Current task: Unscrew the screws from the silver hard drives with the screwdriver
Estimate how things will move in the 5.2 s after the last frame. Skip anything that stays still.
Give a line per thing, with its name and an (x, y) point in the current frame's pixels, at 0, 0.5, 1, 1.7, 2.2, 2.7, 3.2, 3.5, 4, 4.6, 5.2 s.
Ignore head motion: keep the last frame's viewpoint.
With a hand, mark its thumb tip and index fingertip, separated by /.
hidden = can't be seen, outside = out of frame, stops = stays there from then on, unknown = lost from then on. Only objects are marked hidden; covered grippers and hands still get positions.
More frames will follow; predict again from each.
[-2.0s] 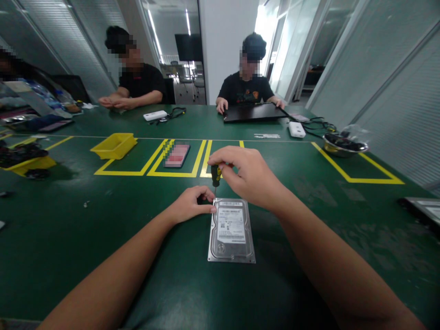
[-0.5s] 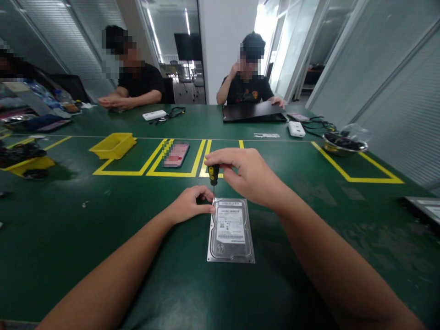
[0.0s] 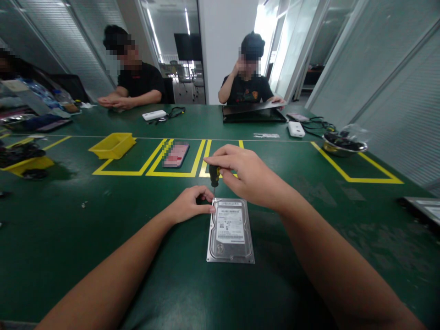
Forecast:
right hand: (225, 168)/(203, 163) (214, 167)/(207, 159) (211, 166)/(209, 162) (226, 167)/(204, 168) (229, 167)/(207, 168) (227, 169)/(204, 164) (215, 167)/(207, 160) (203, 170)/(218, 163) (217, 166)/(204, 161) (228, 167)/(209, 170) (223, 167)/(204, 163)

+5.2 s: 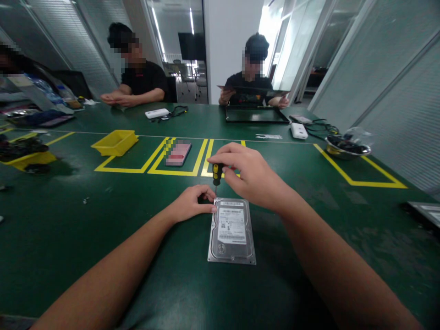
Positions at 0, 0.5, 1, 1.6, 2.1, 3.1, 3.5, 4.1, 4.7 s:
right hand: (228, 166)/(208, 162) (215, 166)/(210, 157) (209, 171)/(213, 166) (220, 167)/(207, 156) (214, 165)/(211, 166) (223, 165)/(211, 163) (229, 167)/(207, 165) (225, 166)/(205, 162) (220, 166)/(206, 158)

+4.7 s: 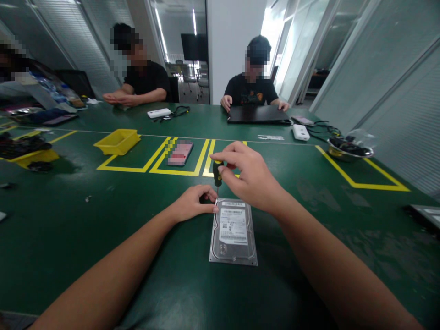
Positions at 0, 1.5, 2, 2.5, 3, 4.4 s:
right hand: (223, 167)/(209, 158) (216, 170)/(213, 166) (225, 166)/(210, 164) (224, 168)/(212, 167) (233, 169)/(217, 170) (229, 170)/(210, 162)

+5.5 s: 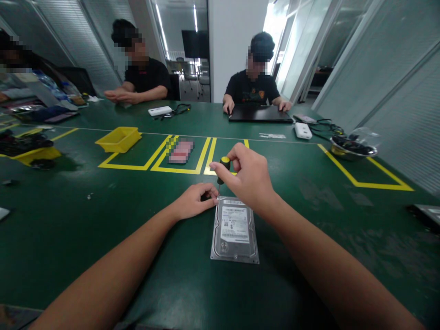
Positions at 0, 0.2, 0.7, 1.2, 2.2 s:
right hand: (215, 164)/(229, 165) (221, 162)/(220, 158) (231, 165)/(212, 160) (230, 166)/(210, 160) (213, 171)/(225, 165)

